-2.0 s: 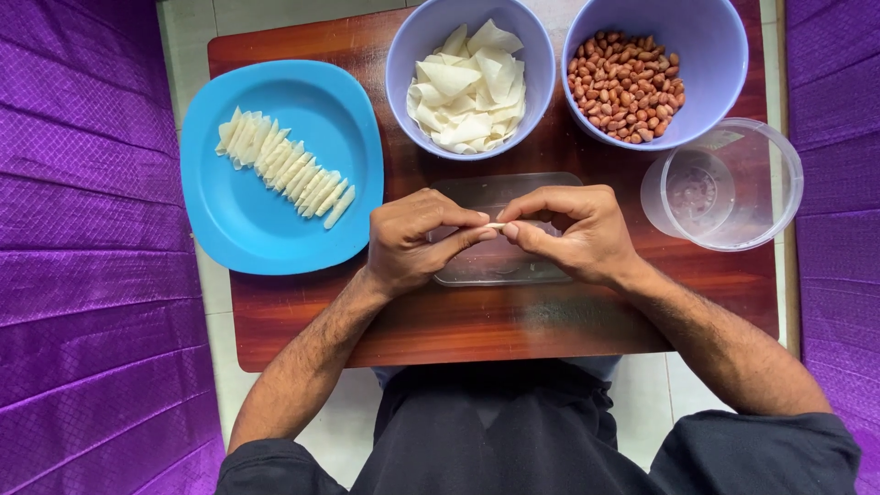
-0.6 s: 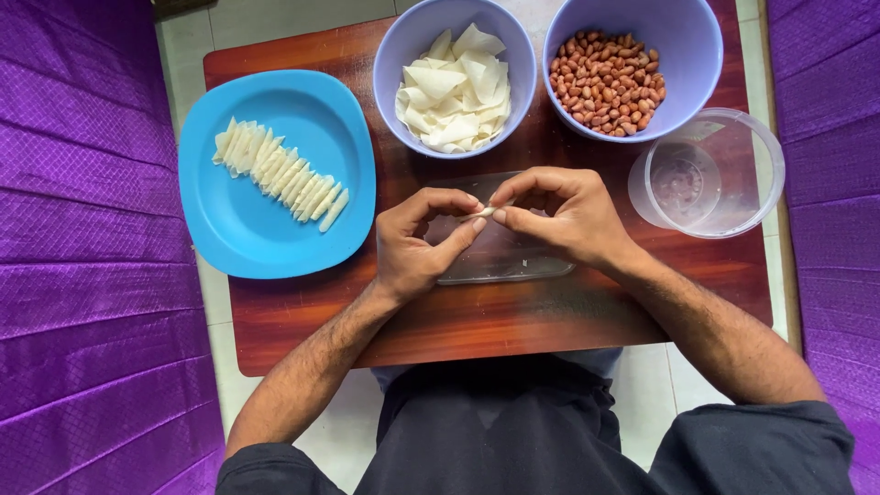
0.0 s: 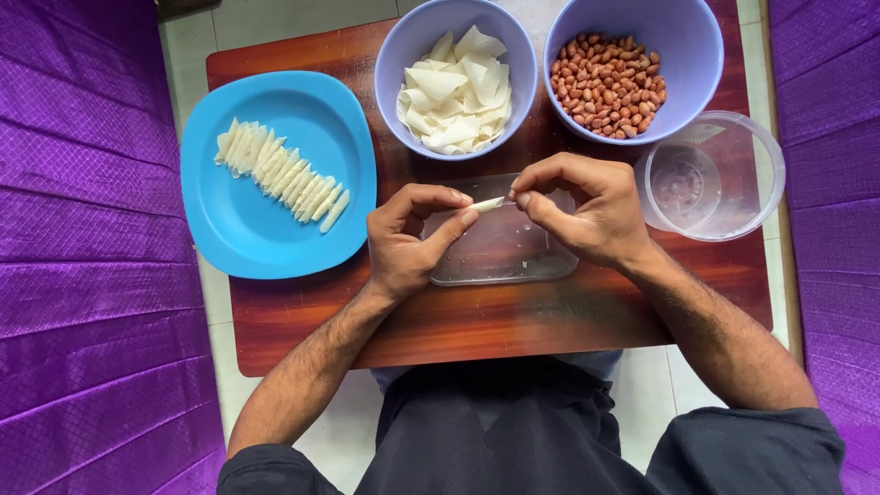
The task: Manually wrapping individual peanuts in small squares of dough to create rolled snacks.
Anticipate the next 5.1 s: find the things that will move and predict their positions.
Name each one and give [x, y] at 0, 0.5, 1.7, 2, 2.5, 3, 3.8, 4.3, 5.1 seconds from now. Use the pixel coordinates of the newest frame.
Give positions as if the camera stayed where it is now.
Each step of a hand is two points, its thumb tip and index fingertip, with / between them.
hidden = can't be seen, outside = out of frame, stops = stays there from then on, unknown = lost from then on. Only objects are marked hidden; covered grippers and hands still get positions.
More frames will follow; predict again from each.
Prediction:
thin rolled dough stick: [485, 205] [495, 211] [496, 212] [499, 210] [484, 206] [489, 215] [483, 216] [485, 219] [492, 245]
left hand: [474, 216]/[462, 200] [483, 221]/[469, 208] [489, 224]/[470, 207] [491, 228]/[477, 211] [490, 222]/[470, 208] [498, 234]/[485, 208] [490, 226]/[476, 194] [492, 228]/[468, 203] [495, 248]/[493, 207]
right hand: [517, 198]/[511, 193] [499, 221]/[493, 194] [500, 218]/[496, 215] [503, 215]/[496, 211] [500, 220]/[493, 208] [506, 221]/[500, 214] [501, 225]/[496, 205] [507, 221]/[498, 199] [500, 243]/[488, 210]

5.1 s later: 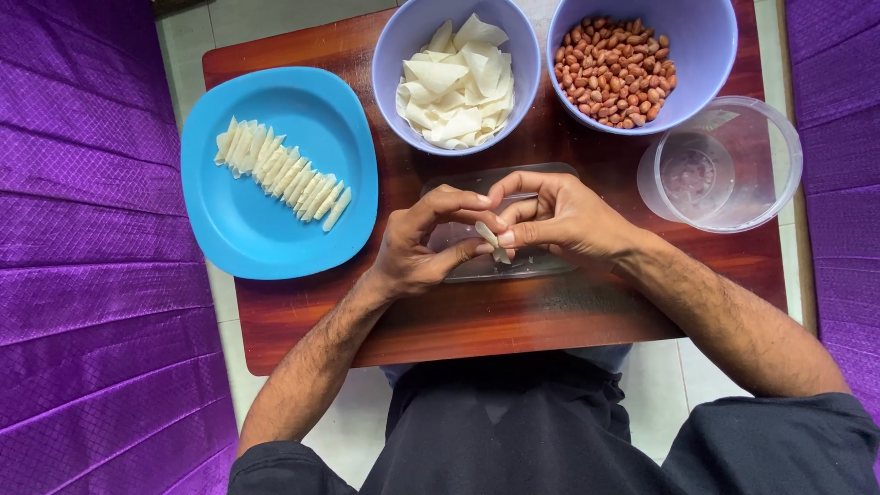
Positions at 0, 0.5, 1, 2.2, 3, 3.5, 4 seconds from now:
thin rolled dough stick: [491, 242] [488, 234] [479, 212] [481, 210] [491, 205] stops
left hand: [494, 245]/[491, 204] [486, 247]/[474, 203] [480, 222]/[464, 189] [483, 216]/[479, 201] [478, 210]/[475, 201] [488, 227]/[486, 211] [483, 224]/[484, 208]
right hand: [500, 240]/[487, 206] [494, 238]/[496, 217] [497, 223]/[490, 212] [491, 231]/[490, 210] [495, 235]/[492, 208] [496, 220]/[498, 214] [491, 220]/[493, 219]

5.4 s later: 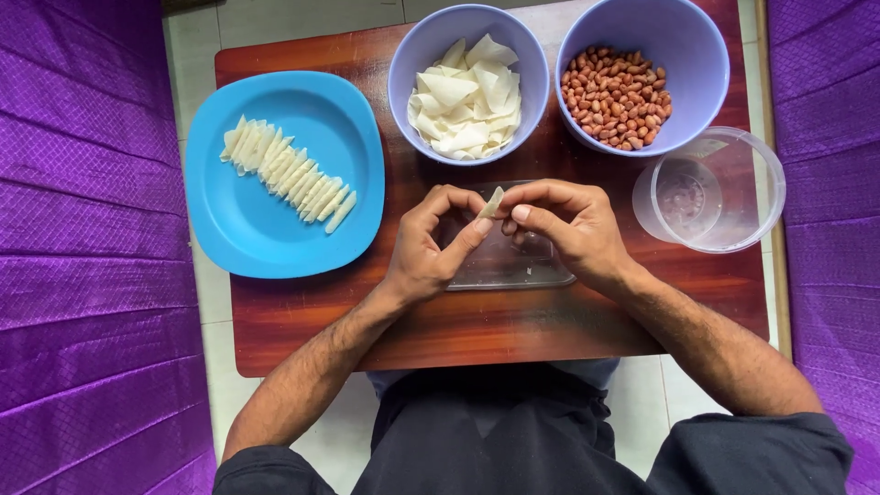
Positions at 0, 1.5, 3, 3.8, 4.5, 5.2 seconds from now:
thin rolled dough stick: [491, 205] [501, 204] [464, 231] [326, 237] [326, 223] [322, 215]
left hand: [489, 223]/[486, 215] [493, 213]/[488, 208] [457, 236]/[452, 232] [342, 243]/[336, 243] [337, 225]/[334, 225] [339, 218]/[332, 213]
right hand: [517, 211]/[503, 202] [499, 211]/[497, 206] [478, 233]/[477, 233] [363, 227]/[359, 229] [363, 206]/[362, 215] [356, 172]/[345, 175]

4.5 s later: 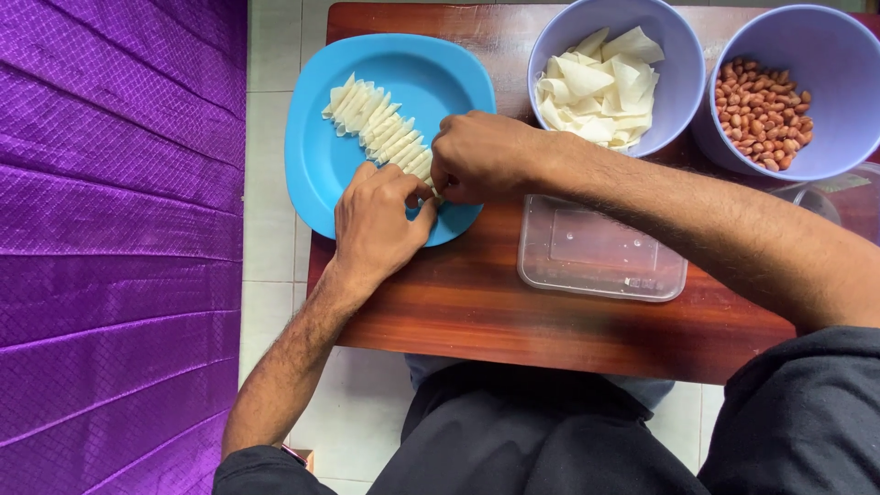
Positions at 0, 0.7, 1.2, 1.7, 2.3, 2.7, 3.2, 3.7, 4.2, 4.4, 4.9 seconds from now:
thin rolled dough stick: [436, 197] [447, 188] [461, 184] [475, 184] [490, 205] [505, 224] stops
small white dough square: hidden hidden hidden hidden [673, 76] [696, 72] [626, 92] [649, 69] [642, 73] [621, 84] [588, 92]
left hand: [428, 202]/[424, 201] [437, 194]/[432, 188] [438, 195]/[435, 193] [445, 188]/[439, 179] [573, 148]/[610, 75] [576, 121]/[583, 112] [571, 107]/[586, 92] [586, 107]/[603, 88] [610, 97]/[606, 88] [604, 94]/[586, 96] [579, 95]/[554, 99]
right hand: [455, 187]/[452, 195] [471, 150]/[458, 151] [655, 72]/[632, 52] [613, 141]/[587, 106] [691, 92]/[668, 70] [704, 88]/[684, 74] [679, 106]/[647, 83] [657, 89]/[648, 78] [665, 102]/[659, 97] [667, 121]/[656, 88] [604, 135]/[609, 99]

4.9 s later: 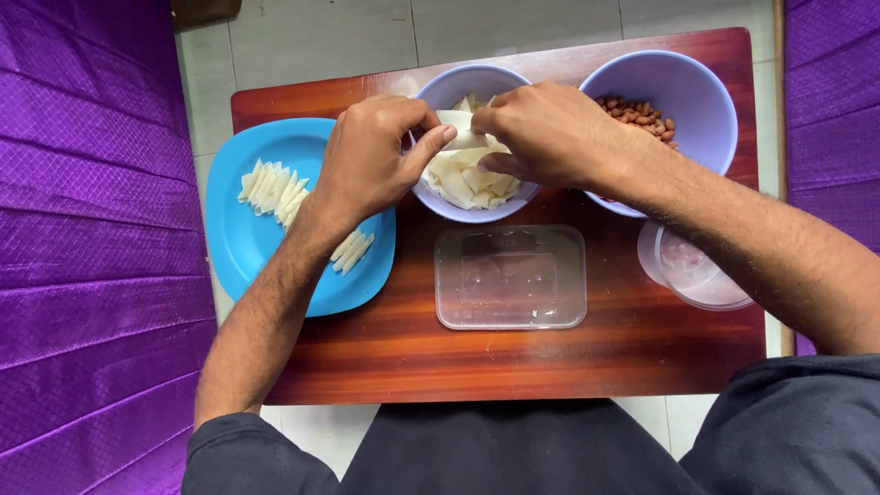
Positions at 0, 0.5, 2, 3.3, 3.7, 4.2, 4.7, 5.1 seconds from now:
small white dough square: [462, 129] [453, 137] [438, 128] [482, 147] [482, 141] [488, 149] [512, 193] [548, 241]
left hand: [446, 133]/[428, 139] [439, 133]/[425, 141] [427, 151]/[444, 120] [473, 184]/[476, 93] [484, 174]/[493, 134] [484, 145]/[486, 123] [513, 184]/[518, 135] [535, 241]/[536, 181]
right hand: [491, 162]/[490, 132] [483, 163]/[484, 139] [497, 150]/[476, 136] [496, 130]/[488, 125] [496, 160]/[487, 116] [513, 119]/[500, 136] [545, 201]/[534, 180] [584, 245]/[572, 227]

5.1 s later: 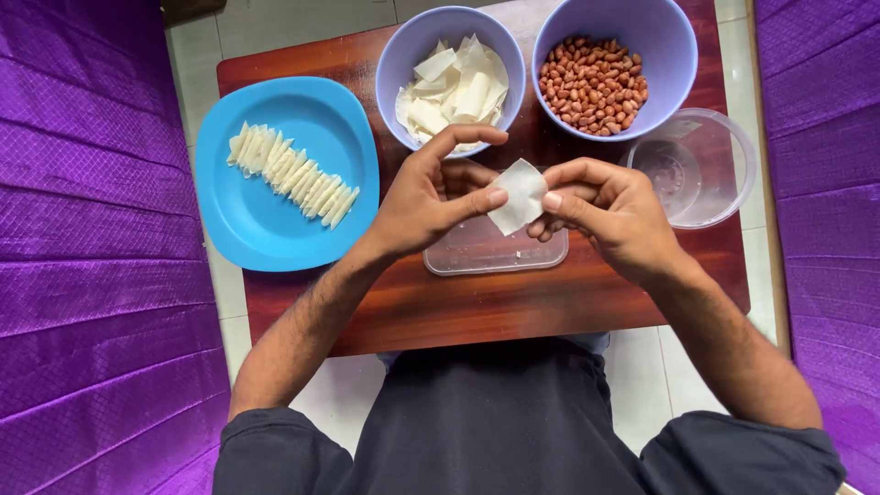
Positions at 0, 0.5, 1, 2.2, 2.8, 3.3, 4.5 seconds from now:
small white dough square: [517, 197] [506, 275] [514, 250] [507, 266] [511, 271] [506, 275] [506, 248]
left hand: [502, 197]/[500, 135] [500, 263]/[492, 250] [502, 264]/[503, 251] [485, 250]/[484, 231] [488, 247]/[497, 240] [505, 241]/[508, 263] [499, 233]/[504, 263]
right hand: [554, 198]/[543, 181] [521, 295]/[517, 285] [517, 267]/[520, 248] [526, 249]/[519, 232] [515, 239]/[508, 262] [525, 238]/[520, 284] [538, 234]/[516, 272]

